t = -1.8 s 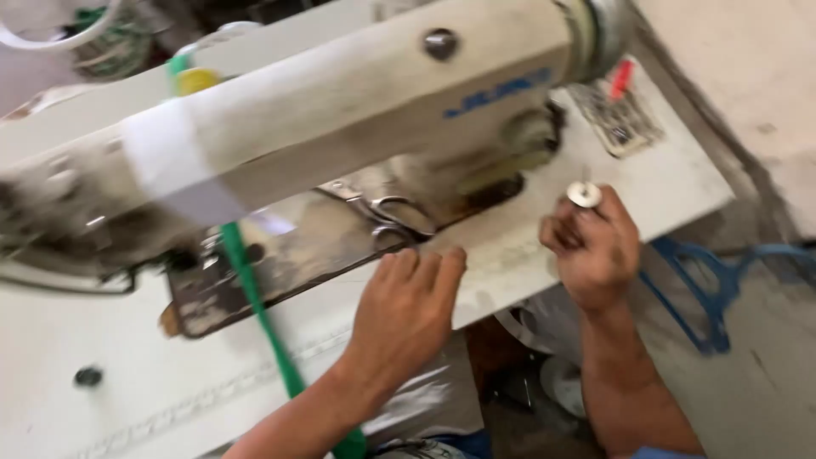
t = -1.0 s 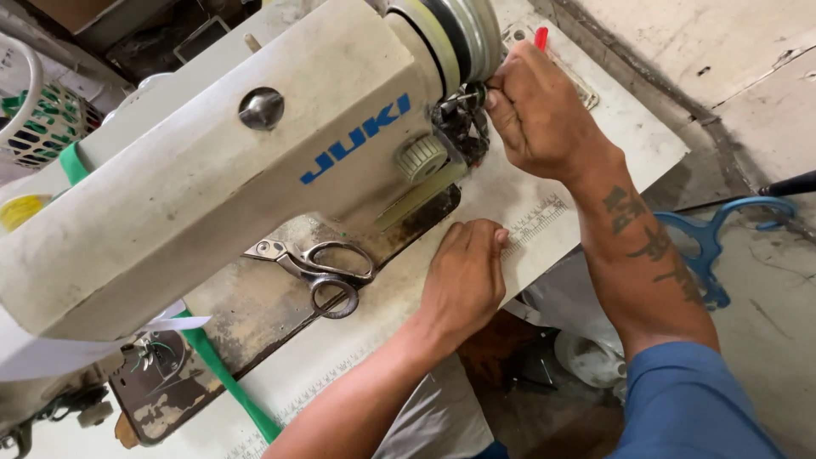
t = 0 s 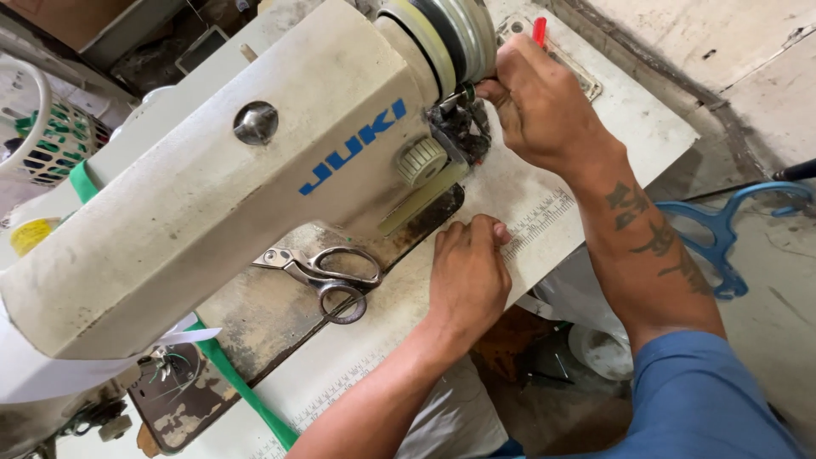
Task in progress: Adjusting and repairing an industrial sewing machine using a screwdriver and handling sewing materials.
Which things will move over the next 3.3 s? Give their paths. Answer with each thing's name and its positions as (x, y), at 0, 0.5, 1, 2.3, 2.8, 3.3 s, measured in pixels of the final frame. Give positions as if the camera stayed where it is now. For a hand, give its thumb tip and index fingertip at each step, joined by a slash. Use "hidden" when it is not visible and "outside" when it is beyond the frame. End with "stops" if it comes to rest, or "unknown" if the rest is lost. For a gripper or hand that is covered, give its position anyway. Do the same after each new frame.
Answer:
left hand: (497, 231)/(496, 241) (496, 233)/(497, 244) (499, 233)/(498, 241) (496, 229)/(494, 242) (506, 223)/(493, 234) (509, 223)/(505, 221)

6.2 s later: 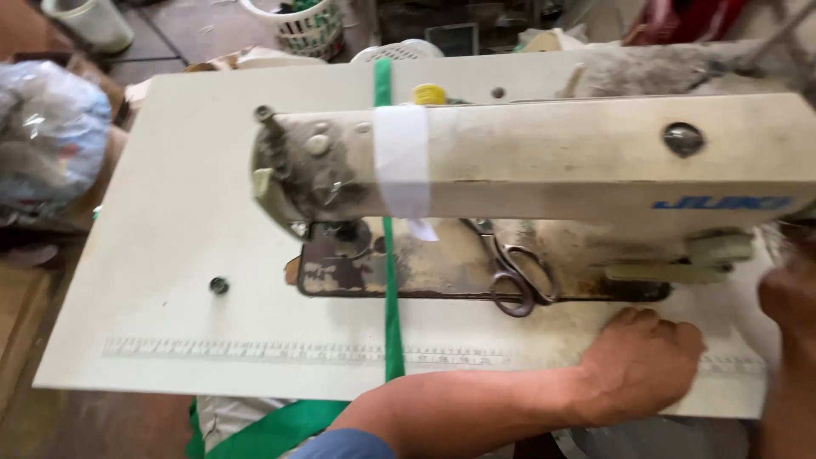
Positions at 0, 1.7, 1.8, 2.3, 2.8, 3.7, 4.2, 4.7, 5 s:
thin metal rod: hidden hidden hidden (453, 248) (432, 234) stops
left hand: (682, 356)/(674, 350) (704, 422)/(697, 336) (624, 417)/(643, 382) (293, 321)/(311, 307) (285, 229)/(258, 211) (284, 246)/(267, 238) (284, 253)/(272, 245) (286, 275)/(263, 266) (297, 279)/(282, 275)

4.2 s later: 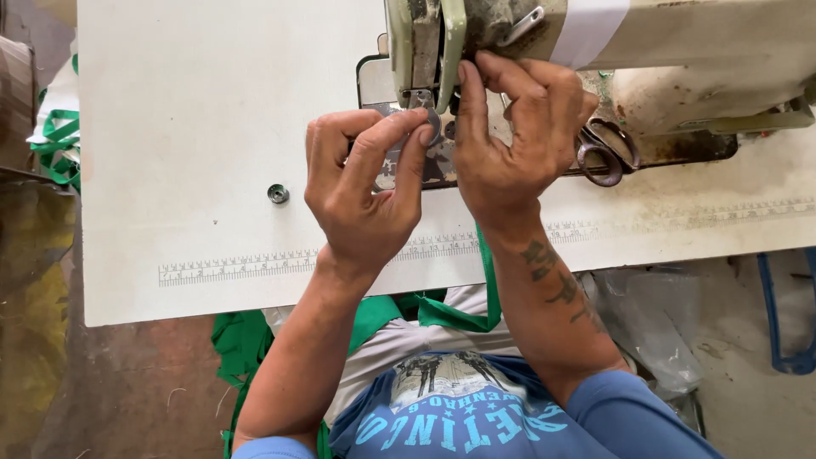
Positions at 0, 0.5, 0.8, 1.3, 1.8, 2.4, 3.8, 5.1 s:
left hand: (422, 122)/(417, 110) (424, 150)/(411, 138) (438, 153)/(432, 147) (393, 179)/(389, 170) (440, 158)/(435, 143) (470, 295)/(488, 285) (499, 251)/(498, 224) (433, 106)/(418, 136)
right hand: (466, 60)/(487, 58) (543, 119)/(543, 124) (483, 102)/(486, 110) (481, 87)/(483, 107) (502, 101)/(506, 118) (570, 276)/(561, 273) (436, 256)/(416, 242) (500, 102)/(506, 107)

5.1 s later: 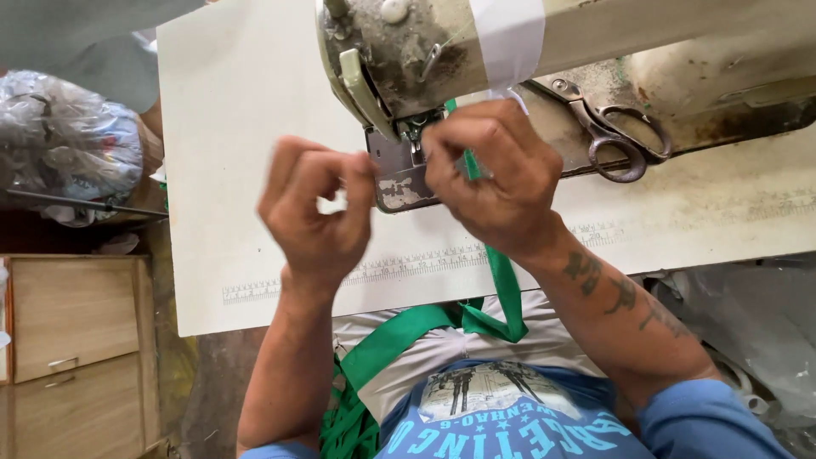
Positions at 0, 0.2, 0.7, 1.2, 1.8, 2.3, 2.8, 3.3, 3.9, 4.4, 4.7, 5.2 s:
metal bobbin with green thread: hidden hidden (298, 156) (302, 154) hidden hidden hidden hidden hidden (360, 286) (367, 273) (408, 296)
left hand: (365, 151)/(357, 179) (354, 124)/(334, 108) (359, 117)/(353, 108) (365, 115)/(356, 106) (320, 134)/(320, 134) (231, 194)/(234, 202) unknown
right hand: (430, 135)/(432, 141) (423, 112)/(426, 109) (412, 108)/(411, 105) (407, 106)/(407, 102) (424, 141)/(437, 101) (402, 214)/(395, 199) (362, 174)/(342, 168) (427, 386)/(431, 400) (766, 317)/(758, 283) (462, 217)/(447, 212) (543, 240)/(568, 204) (455, 298)/(448, 263)

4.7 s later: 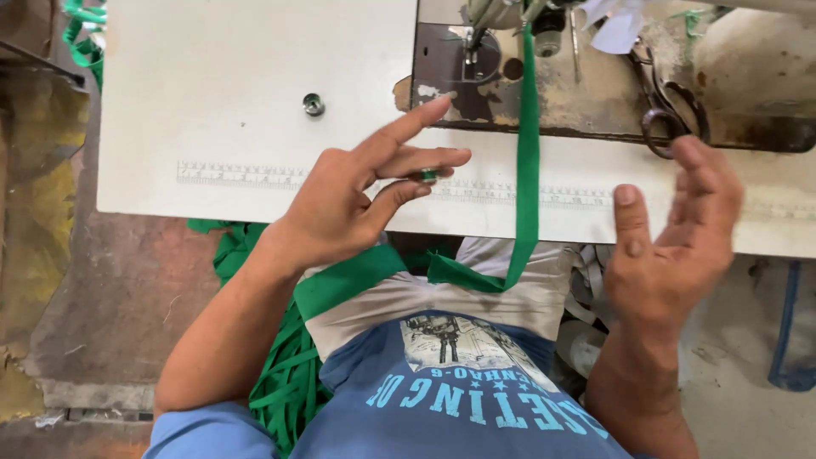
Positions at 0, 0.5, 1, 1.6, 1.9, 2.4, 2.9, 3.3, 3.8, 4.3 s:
metal bobbin with green thread: (428, 175) (480, 210) (470, 221) (443, 214) (426, 208) (429, 205) (445, 198) (445, 202) (444, 190) (404, 177)
left hand: (421, 180)/(439, 110) (455, 189)/(510, 143) (455, 221)/(480, 203) (442, 213)/(447, 199) (432, 212)/(431, 196) (403, 193)/(437, 193) (442, 223)/(438, 184) (443, 216)/(437, 184) (447, 205)/(438, 181) (409, 195)/(395, 169)
right hand: (627, 185)/(676, 151) (524, 225)/(516, 188) (491, 211)/(487, 222) (476, 206)/(475, 212) (516, 191)/(515, 185) (453, 219)/(446, 210) (452, 178)/(455, 175) (454, 182)/(456, 190) (459, 195)/(465, 199) (546, 133)/(553, 115)

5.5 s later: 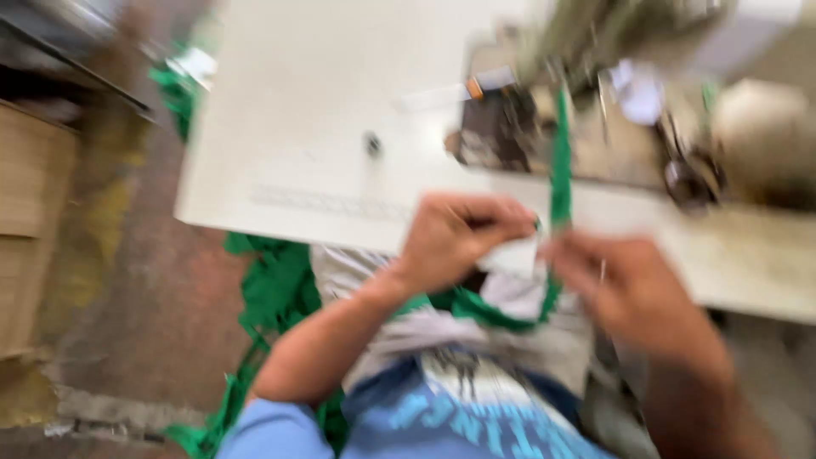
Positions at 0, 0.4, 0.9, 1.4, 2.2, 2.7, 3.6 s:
metal bobbin with green thread: (534, 224) (522, 234) (493, 217) (465, 183) (484, 196) (467, 227) (687, 258)
screwdriver with orange and black handle: (462, 91) (462, 91) (462, 91) (462, 91) (434, 95) (519, 144) (806, 310)
left hand: (533, 235)/(529, 227) (517, 241)/(518, 227) (497, 222)/(501, 209) (461, 184)/(460, 182) (504, 187)/(500, 138) (480, 225)/(503, 207) (731, 286)/(664, 266)
right hand: (545, 243)/(567, 270) (538, 237)/(523, 231) (519, 245)/(508, 227) (525, 309)/(516, 297) (463, 103)/(447, 83) (471, 204)/(467, 197) (772, 345)/(767, 309)

